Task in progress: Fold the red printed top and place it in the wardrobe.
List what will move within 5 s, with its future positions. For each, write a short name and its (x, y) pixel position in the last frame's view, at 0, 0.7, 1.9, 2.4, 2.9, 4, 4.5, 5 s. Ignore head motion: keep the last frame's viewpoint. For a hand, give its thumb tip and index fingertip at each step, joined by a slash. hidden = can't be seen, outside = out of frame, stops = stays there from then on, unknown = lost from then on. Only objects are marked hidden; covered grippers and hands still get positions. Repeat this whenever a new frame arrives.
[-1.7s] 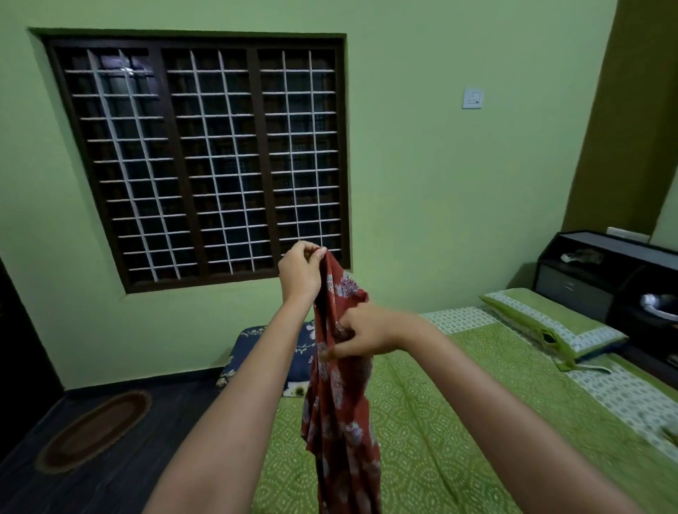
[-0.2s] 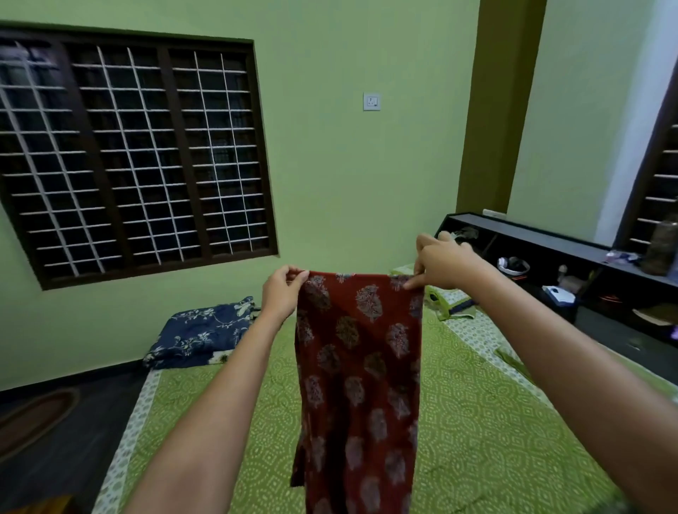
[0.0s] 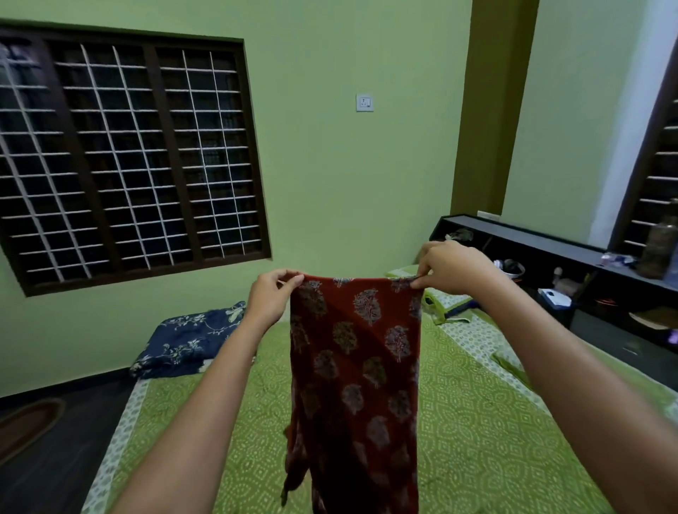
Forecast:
red printed top: (355, 390) (335, 298) (342, 396) (345, 410) (353, 463) (354, 454) (351, 460) (348, 455)
left hand: (297, 273)/(298, 274) (306, 256)/(309, 258) (329, 478)/(335, 462) (332, 492)/(338, 500) outside (345, 445)/(335, 430) (319, 414)/(322, 423) (255, 459)/(247, 470)
right hand: (407, 276)/(416, 274) (378, 254)/(374, 256) (382, 464)/(380, 455) (382, 487)/(384, 489) (368, 513)/outside (365, 451)/(363, 431) (362, 448)/(359, 430) (320, 472)/(317, 459)

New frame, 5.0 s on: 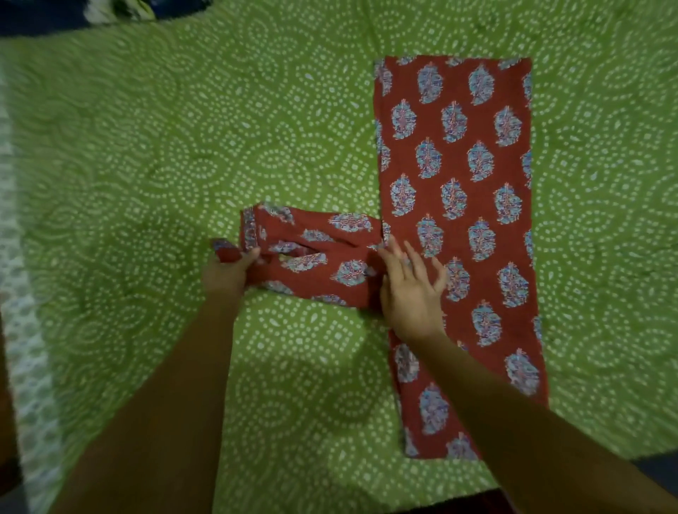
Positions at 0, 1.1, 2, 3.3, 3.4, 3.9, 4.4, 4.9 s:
red printed top: (450, 254) (409, 264) (398, 262) (419, 250) (421, 252) (427, 255) (458, 251) (464, 249)
left hand: (256, 245)/(246, 255) (240, 297)/(233, 267) (222, 273)/(203, 257) (230, 296)/(230, 299) (235, 304)/(232, 298) (235, 315)/(226, 292) (485, 291)/(483, 260) (456, 302)/(426, 256)
right hand: (389, 280)/(381, 253) (246, 318)/(251, 261) (312, 225)/(327, 209) (346, 262)/(354, 244) (350, 244)/(359, 229) (325, 300)/(333, 295) (520, 255)/(474, 260) (540, 308)/(539, 304)

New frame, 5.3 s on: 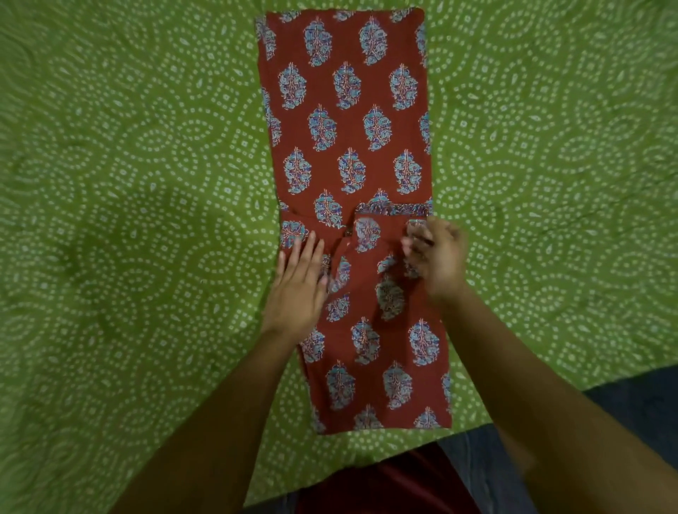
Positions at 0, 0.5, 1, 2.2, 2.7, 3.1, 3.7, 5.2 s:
red printed top: (355, 223) (357, 217) (350, 166) (353, 224) (356, 161) (354, 161) (355, 209) hidden
left hand: (325, 278)/(318, 238) (307, 323)/(344, 302) (302, 187)/(321, 203) (300, 280)/(336, 248) (316, 162)/(334, 176) (313, 200)/(316, 198) (349, 165)/(332, 135) unknown
right hand: (427, 221)/(428, 223) (422, 315)/(393, 298) (409, 181)/(383, 209) (423, 269)/(380, 257) (403, 169)/(392, 179) (411, 194)/(403, 204) (372, 171)/(393, 143) unknown

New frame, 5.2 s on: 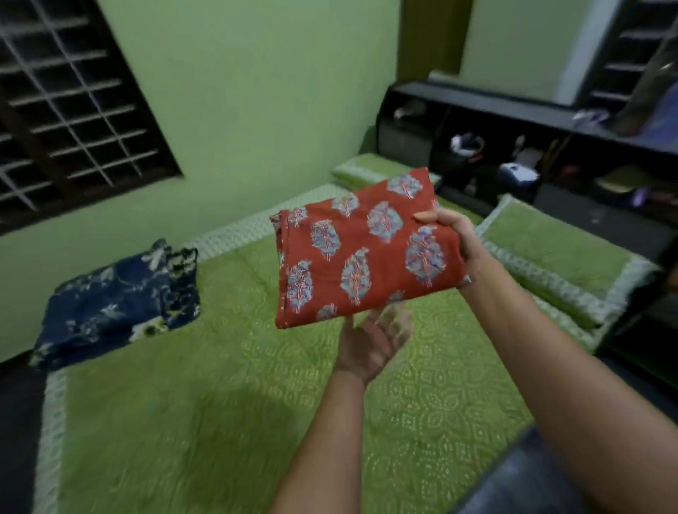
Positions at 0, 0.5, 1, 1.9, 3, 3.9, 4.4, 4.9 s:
red printed top: (366, 252) outside outside hidden hidden hidden hidden hidden
right hand: (411, 223)/(390, 224) outside outside unknown

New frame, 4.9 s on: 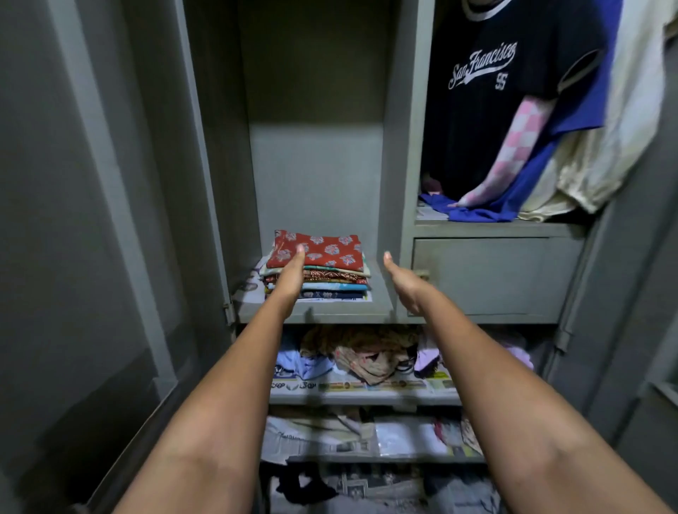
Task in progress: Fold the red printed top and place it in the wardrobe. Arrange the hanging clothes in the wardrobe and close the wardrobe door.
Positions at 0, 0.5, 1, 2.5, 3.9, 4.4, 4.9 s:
black San Francisco T-shirt: (487, 95) (487, 95) (487, 95) (487, 95) (487, 95) (492, 82) (492, 81)
left hand: (306, 242)/(318, 258) (396, 234)/(400, 247) outside unknown
right hand: (386, 254)/(386, 267) (514, 257)/(515, 280) unknown

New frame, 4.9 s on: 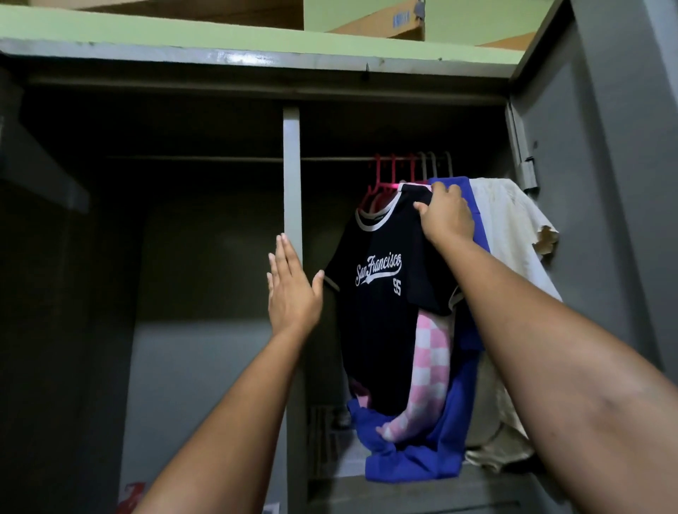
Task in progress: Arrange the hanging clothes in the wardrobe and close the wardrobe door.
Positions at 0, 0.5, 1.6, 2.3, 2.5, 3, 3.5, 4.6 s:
black San Francisco T-shirt: (387, 286) (364, 291) (355, 293) stops
blue shirt: (466, 339) (466, 339) (449, 304) (438, 303) stops
white garment: hidden hidden hidden hidden (465, 283) (460, 315) (465, 295) (465, 295)
cream short-sleeved top: (516, 254) (516, 254) (516, 254) (516, 254) (516, 254) (516, 254) (503, 243) (498, 337)
left hand: (318, 269)/(279, 237) (305, 273)/(281, 233) (318, 259)/(281, 225) (305, 254)/(279, 220) (304, 256)/(280, 221) (309, 262)/(283, 221) (313, 258)/(286, 215) (304, 267)/(283, 214)
right hand: (418, 201)/(438, 191) (396, 205)/(387, 206) (452, 185)/(469, 176) (443, 166)/(448, 175) (474, 194)/(476, 190) (447, 174)/(457, 185) (472, 184)/(464, 190) (485, 195)/(487, 193)

